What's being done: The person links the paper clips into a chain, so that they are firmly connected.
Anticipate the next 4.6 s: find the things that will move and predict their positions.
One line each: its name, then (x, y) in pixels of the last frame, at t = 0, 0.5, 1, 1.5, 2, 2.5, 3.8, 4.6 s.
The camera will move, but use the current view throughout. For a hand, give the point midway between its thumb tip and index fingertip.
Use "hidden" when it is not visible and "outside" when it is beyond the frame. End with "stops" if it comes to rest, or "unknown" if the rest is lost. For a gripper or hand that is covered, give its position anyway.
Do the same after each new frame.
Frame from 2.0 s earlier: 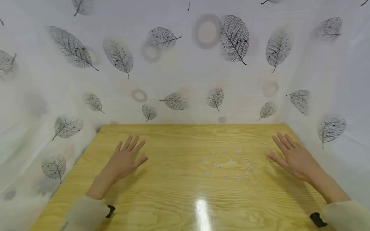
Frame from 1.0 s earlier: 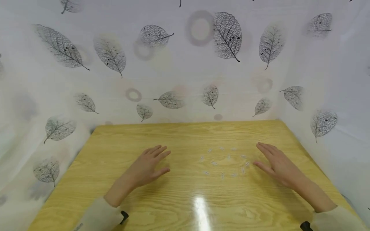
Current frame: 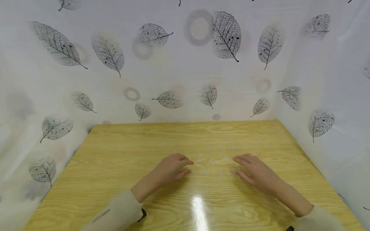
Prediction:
white paper clip: (205, 173) (205, 173) (205, 173) (205, 173) (204, 172) (205, 172) (205, 173) (205, 165)
white paper clip: (221, 176) (221, 176) (221, 176) (221, 176) (221, 177) (222, 176) hidden (218, 165)
left hand: (192, 168) (198, 170) (202, 170) (203, 172) (203, 172) (203, 173) (204, 173) (202, 167)
right hand: (234, 166) (224, 173) (222, 174) (220, 175) (220, 176) (221, 177) (221, 176) (220, 168)

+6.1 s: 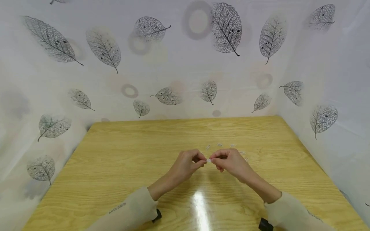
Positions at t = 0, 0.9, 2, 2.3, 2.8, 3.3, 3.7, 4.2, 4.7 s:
right hand: (211, 161) (213, 159) (209, 162) (209, 161) (209, 160) (222, 156) (233, 165) (233, 172) (233, 173)

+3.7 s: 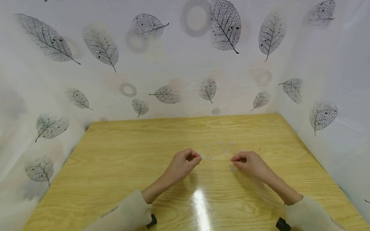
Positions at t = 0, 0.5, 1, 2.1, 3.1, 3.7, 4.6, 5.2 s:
white paper clip: (233, 169) (233, 169) (233, 170) (233, 170) (230, 167) (230, 167) (229, 168) (228, 164)
right hand: (232, 163) (233, 171) (233, 172) (233, 171) (231, 168) (231, 169) (230, 169) (229, 164)

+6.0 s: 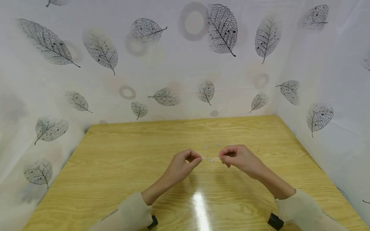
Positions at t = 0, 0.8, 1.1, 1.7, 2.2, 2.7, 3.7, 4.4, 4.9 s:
white paper clip: (217, 158) (209, 157) (210, 155) (208, 154) (208, 156) (208, 155) (204, 156) stops
right hand: (220, 159) (210, 157) (213, 155) (211, 154) (209, 156) (209, 156) (240, 165) (236, 168) (236, 168)

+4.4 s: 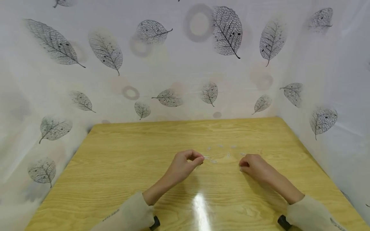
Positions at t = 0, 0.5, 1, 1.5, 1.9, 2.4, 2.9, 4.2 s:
white paper clip: (241, 169) (240, 168) (240, 168) (239, 168) (238, 167) (237, 167) (234, 163) (214, 158)
right hand: (239, 169) (239, 169) (239, 169) (239, 169) (239, 167) (238, 168) (235, 165) (215, 158)

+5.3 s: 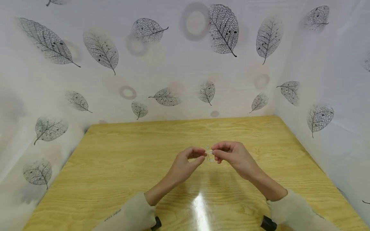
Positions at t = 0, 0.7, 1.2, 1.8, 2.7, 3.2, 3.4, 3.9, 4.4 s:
white paper clip: hidden hidden hidden (245, 160) (244, 160) (243, 160) (243, 160) (239, 156) (216, 153)
right hand: (212, 152) (210, 154) (224, 151) (246, 158) (245, 161) (244, 162) (244, 161) (239, 157) (219, 153)

